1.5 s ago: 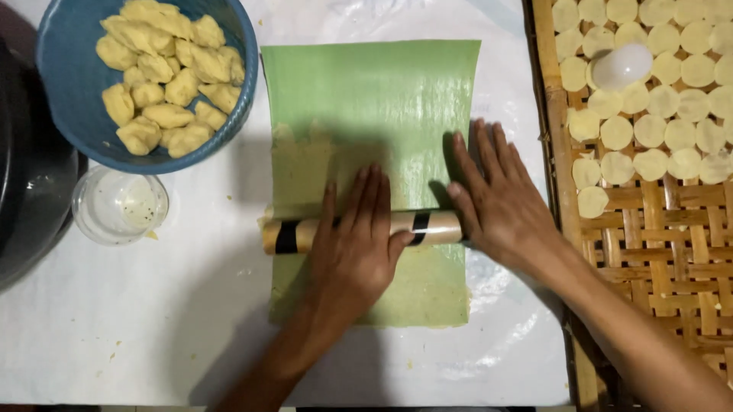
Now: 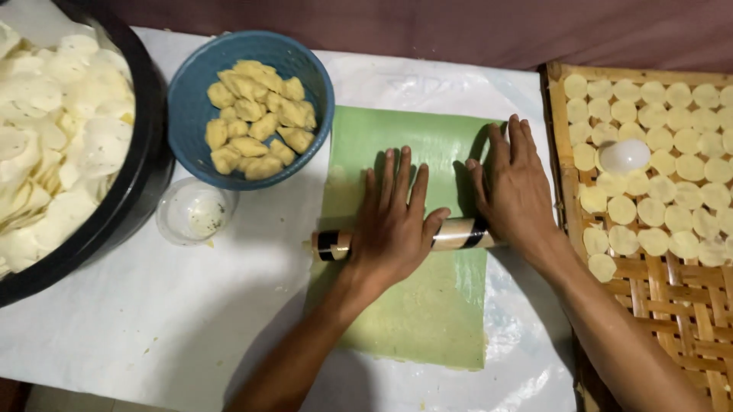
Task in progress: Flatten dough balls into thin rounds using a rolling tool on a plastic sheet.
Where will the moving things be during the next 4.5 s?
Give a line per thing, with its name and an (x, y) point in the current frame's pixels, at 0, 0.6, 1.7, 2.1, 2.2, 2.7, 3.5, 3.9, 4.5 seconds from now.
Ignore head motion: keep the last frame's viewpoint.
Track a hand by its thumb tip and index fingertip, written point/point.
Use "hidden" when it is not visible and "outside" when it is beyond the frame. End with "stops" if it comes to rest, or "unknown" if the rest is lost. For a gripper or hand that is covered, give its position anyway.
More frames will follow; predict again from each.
rolling tube with black stripes: (421, 237) (445, 235) (440, 242) (432, 224) (426, 214) (425, 209) (426, 211) (427, 212) (428, 217)
yellow dough lump: hidden hidden (515, 173) (550, 210) (540, 221) (491, 268) (487, 268) (539, 238) (565, 216)
left hand: (449, 211)/(425, 166) (428, 221)/(418, 191) (457, 215)/(433, 175) (444, 192)/(420, 157) (432, 176)/(409, 142) (428, 170)/(403, 137) (431, 175)/(406, 141) (433, 177)/(408, 140) (433, 182)/(410, 147)
right hand: (468, 165)/(492, 128) (303, 110)/(311, 85) (507, 164)/(502, 183) (545, 209)/(525, 204) (534, 224)/(522, 202) (488, 274)/(481, 260) (483, 270)/(479, 265) (530, 248)/(533, 242) (585, 219)/(589, 210)

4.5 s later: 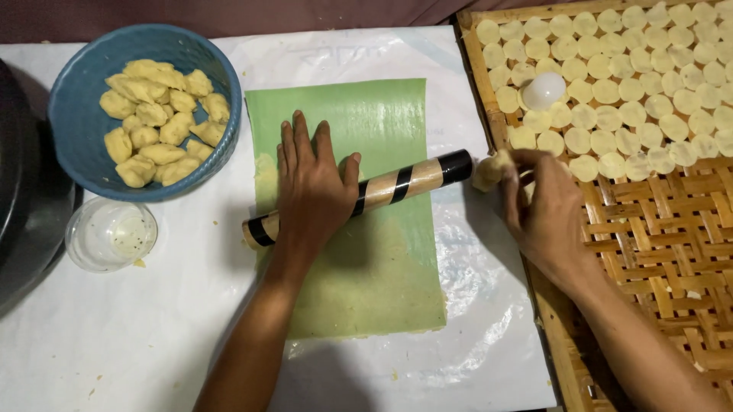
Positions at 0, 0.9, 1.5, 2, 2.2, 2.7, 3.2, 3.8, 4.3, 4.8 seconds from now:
rolling tube with black stripes: (357, 198) (343, 211) (345, 244) (319, 242) (307, 263) (298, 271) (315, 293) (324, 304) (305, 279) (324, 302)
green plastic sheet: (347, 207) (347, 207) (347, 207) (347, 207) (325, 219) (302, 225) stops
yellow dough lump: (493, 171) (460, 159) stops
left hand: (356, 159)/(323, 126) (361, 224)/(342, 205) (362, 259)/(342, 230) (333, 252)/(309, 235) (329, 270)/(303, 252) (316, 277)/(293, 262) (342, 299)/(316, 278) (360, 302)/(328, 258) (338, 293)/(301, 266) (347, 314)/(319, 283)
right hand: (512, 170)/(514, 160) (412, 270)/(401, 241) (412, 258)/(410, 236) (416, 158)/(436, 117) (402, 164)/(418, 174) (386, 279)/(373, 253) (406, 257)/(386, 248) (348, 244)/(332, 205) (313, 182)/(312, 142) (348, 232)/(344, 185)

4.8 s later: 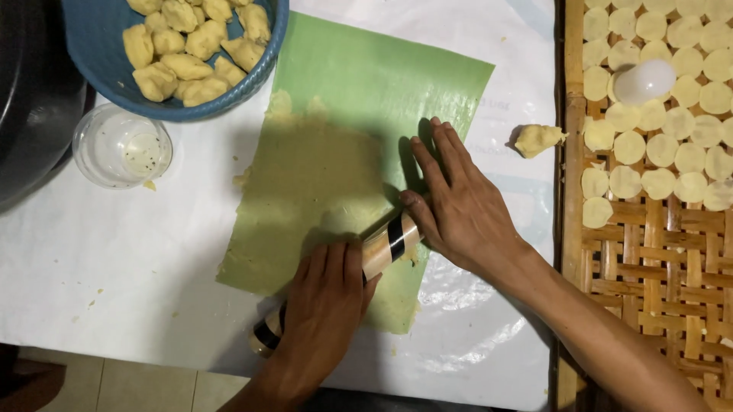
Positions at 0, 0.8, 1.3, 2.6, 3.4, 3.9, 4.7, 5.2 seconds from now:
rolling tube with black stripes: (361, 263) (358, 248) (362, 257) (353, 268) (368, 253) (374, 270) (404, 306) (406, 268)
left hand: (379, 278)/(357, 239) (384, 252)/(365, 192) (381, 241)/(357, 190) (387, 276)/(381, 234) (393, 233)/(368, 171) (398, 270)/(360, 223) (423, 337)/(408, 310) (392, 302)/(379, 257)
right hand: (406, 195)/(415, 139) (404, 176)/(417, 118) (421, 225)/(428, 169) (435, 241)/(438, 191) (417, 184)/(422, 131) (430, 240)/(440, 183) (480, 324)/(487, 290) (509, 297)/(527, 263)

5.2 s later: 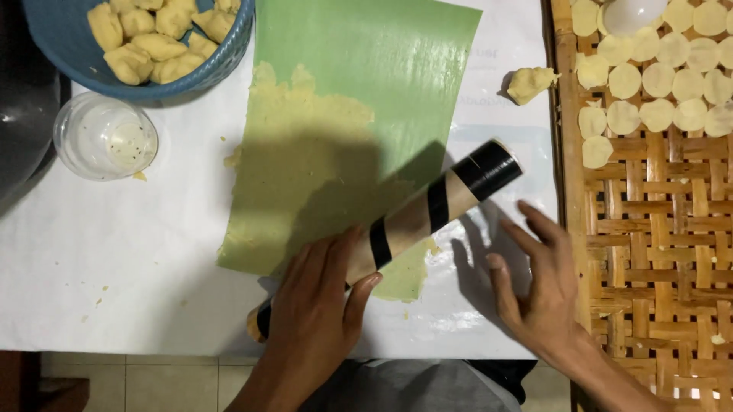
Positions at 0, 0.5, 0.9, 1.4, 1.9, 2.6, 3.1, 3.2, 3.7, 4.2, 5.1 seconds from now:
rolling tube with black stripes: (387, 238) (361, 218) (392, 266) (403, 285) (370, 282) (362, 285) (356, 288) (358, 289) (361, 295) (360, 298) (335, 277)
left hand: (376, 275)/(357, 229) (397, 233)/(358, 205) (418, 299)/(389, 250) (397, 306)/(379, 264) (394, 364)/(386, 356) (394, 369)/(384, 367) (394, 373)/(383, 365) (396, 376)/(382, 364) (397, 380)/(382, 359) (402, 382)/(388, 376) (357, 365)/(366, 324)
right hand: (498, 257)/(514, 220) (423, 169)/(427, 123) (454, 270)/(450, 227) (477, 314)/(471, 308) (439, 295)/(429, 280) (448, 298)/(428, 288) (454, 268)/(438, 250) (447, 258)/(434, 239) (458, 246)/(441, 235) (444, 255)/(431, 259) (415, 241)/(414, 223)

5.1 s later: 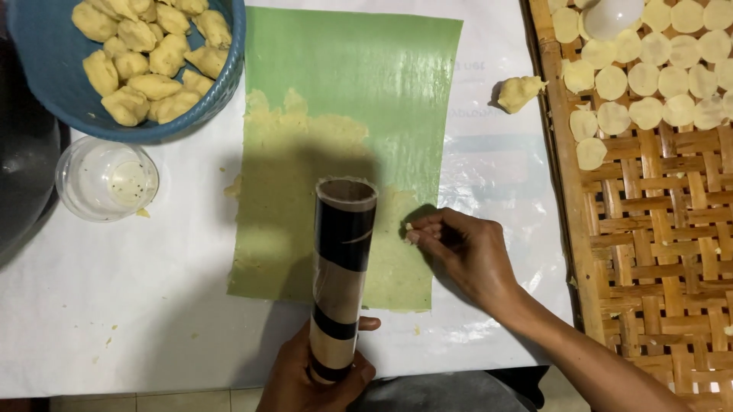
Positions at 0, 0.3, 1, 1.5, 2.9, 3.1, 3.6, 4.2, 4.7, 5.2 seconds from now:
rolling tube with black stripes: (339, 282) (355, 269) (356, 232) (353, 231) (356, 153) (359, 149) (353, 118) stops
yellow dough lump: (520, 93) (520, 93) (520, 93) (520, 93) (520, 93) (520, 93) (523, 76) (532, 53) (495, 138) (512, 101)
left hand: (368, 366)/(374, 325) (373, 353)/(357, 314) (366, 237)/(364, 204) (390, 240)/(366, 183) (393, 75)/(351, 7) (407, 112)/(378, 99) (361, 78)/(329, 79) (345, 65)/(314, 68) stops
right hand: (412, 239)/(410, 221) (405, 228)/(407, 218) (440, 246)/(436, 209) (430, 248)/(441, 198) (430, 109)/(440, 47) (448, 73)/(464, 20) (550, 85)/(538, 74) (537, 75)/(542, 47) (511, 150)/(508, 122) (540, 121)/(533, 91)

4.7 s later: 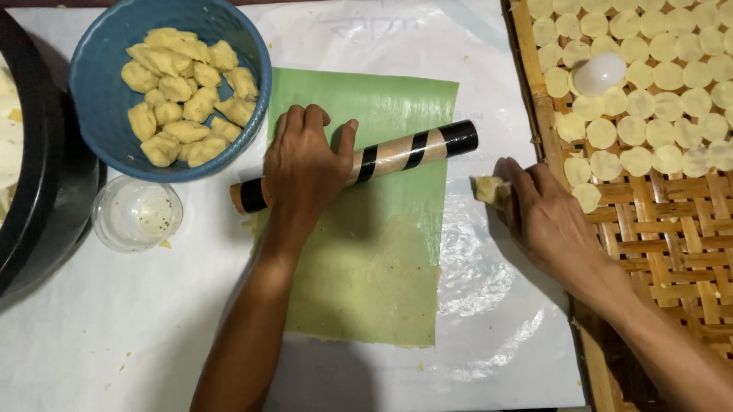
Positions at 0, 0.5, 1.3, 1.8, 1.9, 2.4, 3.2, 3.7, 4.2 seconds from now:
rolling tube with black stripes: (355, 166) (359, 168) (358, 167) (357, 167) (360, 168) (367, 190) (386, 259) (389, 272) (385, 278)
yellow dough lump: (493, 190) (506, 158) (526, 151) (517, 172) stops
left hand: (354, 125)/(326, 126) (353, 127)/(327, 129) (358, 130)/(330, 130) (362, 133)/(333, 137) (364, 133)/(336, 139) (378, 213)/(365, 180) (413, 282)/(402, 237) (421, 289)/(406, 242) (419, 283)/(394, 233)
right hand: (507, 201)/(503, 176) (533, 176)/(524, 150) (560, 204)/(541, 149) (467, 228)/(451, 207) (445, 235)/(436, 217) (444, 250)/(433, 234) (494, 265)/(488, 239) (456, 281)/(463, 232) (446, 301)/(460, 250)

